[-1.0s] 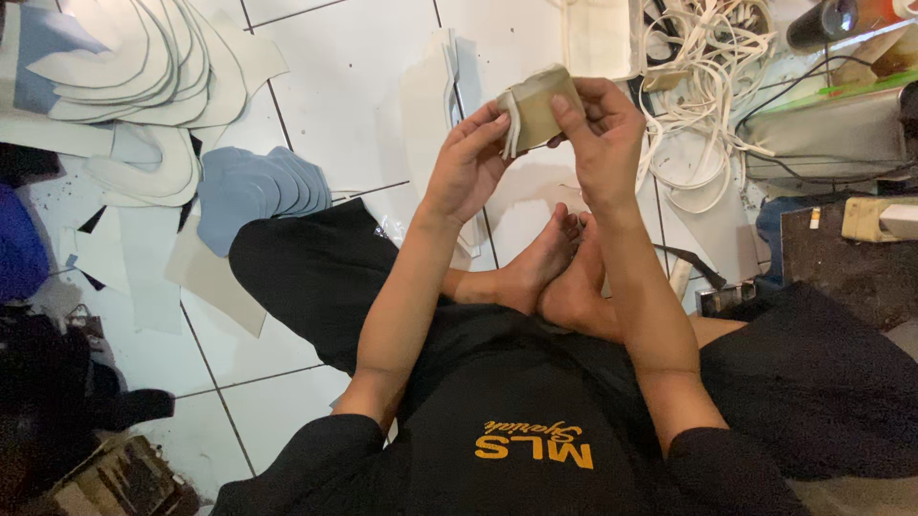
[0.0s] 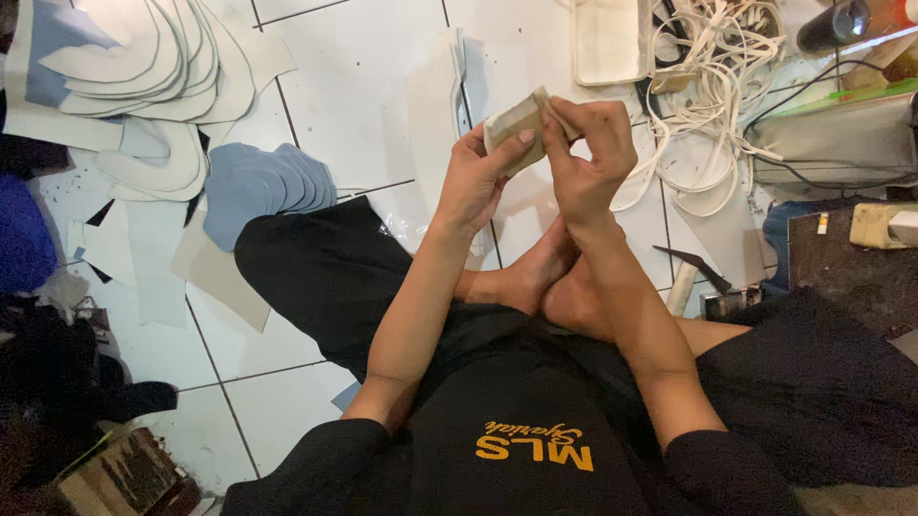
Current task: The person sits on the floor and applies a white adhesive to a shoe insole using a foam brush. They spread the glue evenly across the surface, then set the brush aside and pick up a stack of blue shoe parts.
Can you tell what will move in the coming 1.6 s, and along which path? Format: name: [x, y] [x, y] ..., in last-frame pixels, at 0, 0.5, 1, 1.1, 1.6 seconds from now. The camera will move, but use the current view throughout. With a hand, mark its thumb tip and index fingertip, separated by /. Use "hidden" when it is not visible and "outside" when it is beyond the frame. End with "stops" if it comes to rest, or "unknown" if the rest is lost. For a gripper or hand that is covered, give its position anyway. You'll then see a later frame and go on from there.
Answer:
left hand: [526, 135]/[526, 121] [511, 113]/[508, 110] [517, 115]/[521, 118] [509, 111]/[515, 113] [521, 117]/[519, 107]
right hand: [552, 111]/[557, 103] [528, 120]/[542, 97] [531, 124]/[523, 105] [518, 136]/[512, 109] [520, 122]/[537, 107]

